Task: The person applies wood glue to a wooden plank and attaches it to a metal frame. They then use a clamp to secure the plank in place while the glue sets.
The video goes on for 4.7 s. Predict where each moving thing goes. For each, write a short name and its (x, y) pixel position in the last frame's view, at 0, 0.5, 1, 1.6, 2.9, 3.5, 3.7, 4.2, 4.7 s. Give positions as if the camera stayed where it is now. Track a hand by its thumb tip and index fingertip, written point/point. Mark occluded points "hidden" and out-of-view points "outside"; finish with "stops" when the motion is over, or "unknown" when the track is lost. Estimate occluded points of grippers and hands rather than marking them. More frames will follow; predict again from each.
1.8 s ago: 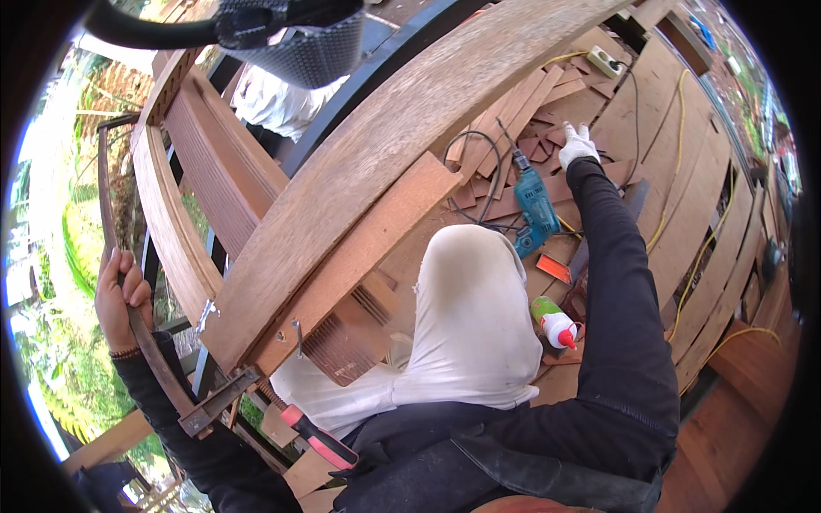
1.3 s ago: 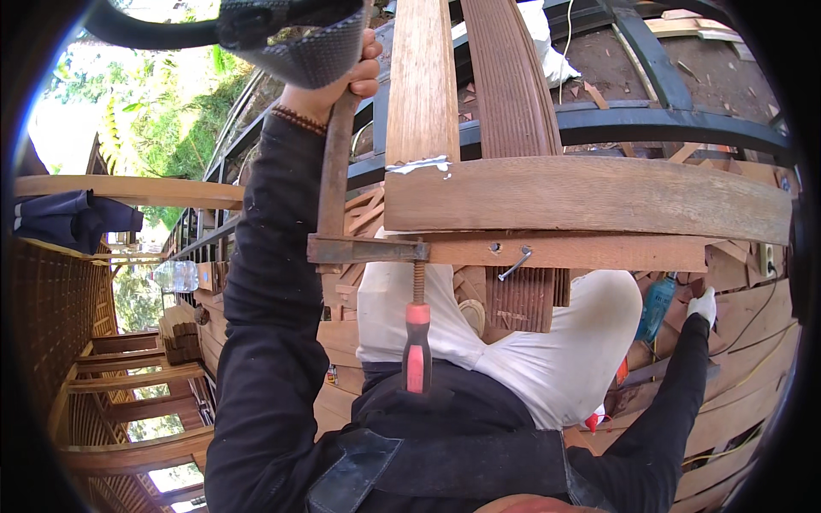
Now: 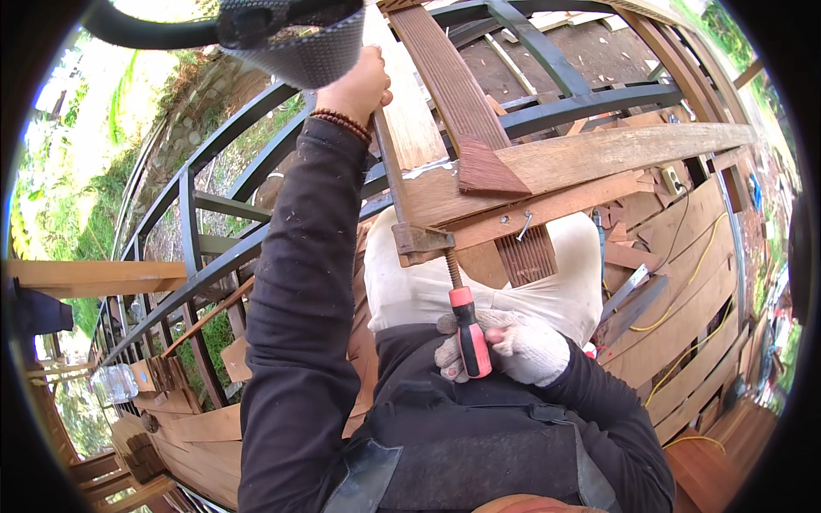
metal bar clamp with red and black handle: (402, 212) (391, 212) (377, 218) (379, 221) (476, 200) (505, 193) (495, 194) (458, 202) (398, 218)
small dark red wood offcut: (486, 173) (486, 173) (486, 173) (468, 171) (439, 238) (453, 226) (454, 225) (440, 226) (448, 223)
left hand: (370, 46)/(382, 47) (358, 45)/(368, 46) (358, 53)/(364, 51) (368, 51)/(373, 48) (406, 47)/(404, 47) (406, 46)/(395, 40) (410, 60)/(414, 59) (415, 101)/(419, 89) (395, 239)/(368, 160)
right hand: (485, 344)/(451, 333) (475, 357)/(456, 336) (467, 354)/(461, 341) (492, 191)/(492, 148) (487, 231)/(472, 207) (488, 244)/(472, 216) (486, 245)/(474, 214) (482, 234)/(474, 207) (442, 306)/(436, 292)

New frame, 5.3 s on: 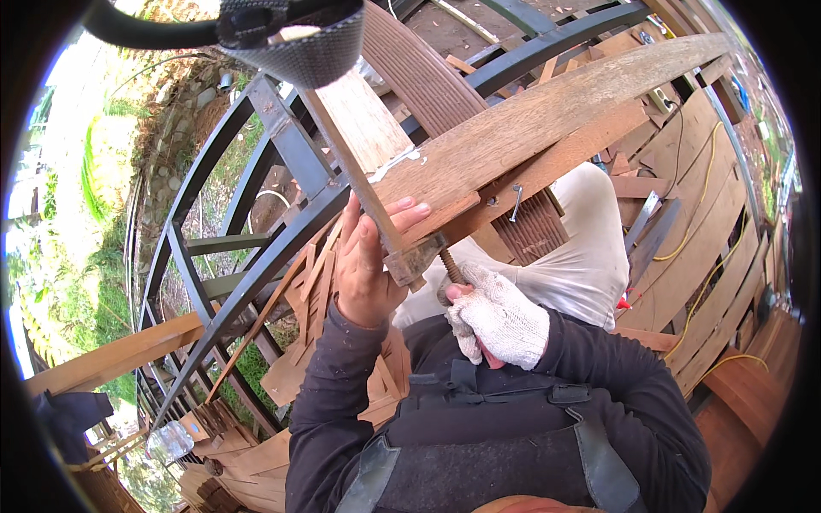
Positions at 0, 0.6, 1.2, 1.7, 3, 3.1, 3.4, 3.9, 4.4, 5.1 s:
metal bar clamp with red and black handle: (387, 228) (403, 225) (442, 202) (446, 195) (465, 199) (467, 199) (470, 188) (467, 184) (480, 174) (470, 187)
small dark red wood offcut: (444, 214) (453, 210) (460, 207) (416, 235) stops
left hand: (425, 244)/(363, 204) (413, 235)/(426, 220) (427, 244)/(432, 210) (435, 129)/(432, 125) (361, 60)/(379, 76) (358, 58)/(379, 75) (359, 45)/(382, 62) (364, 43)/(383, 62) (384, 35)/(391, 65) (378, 38)/(390, 62)
right hand: (451, 305)/(444, 295) (459, 297)/(450, 297) (475, 296)/(466, 293) (497, 339)/(480, 303) (503, 346)/(506, 298) (503, 345)/(505, 298) (505, 339)/(504, 299) (504, 344)/(496, 308) (507, 338)/(500, 304) (506, 337)/(481, 316)

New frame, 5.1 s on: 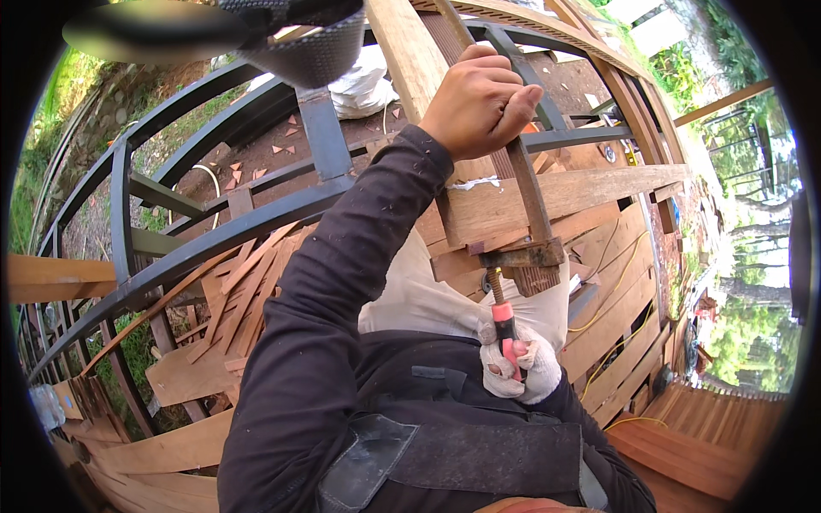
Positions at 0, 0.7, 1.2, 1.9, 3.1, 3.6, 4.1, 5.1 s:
right hand: (517, 348)/(482, 333) (517, 344)/(481, 333) (514, 344)/(477, 330) (499, 353)/(494, 325) (518, 339)/(490, 334) (521, 345)/(488, 334) (505, 344)/(481, 328) (499, 350)/(492, 328)

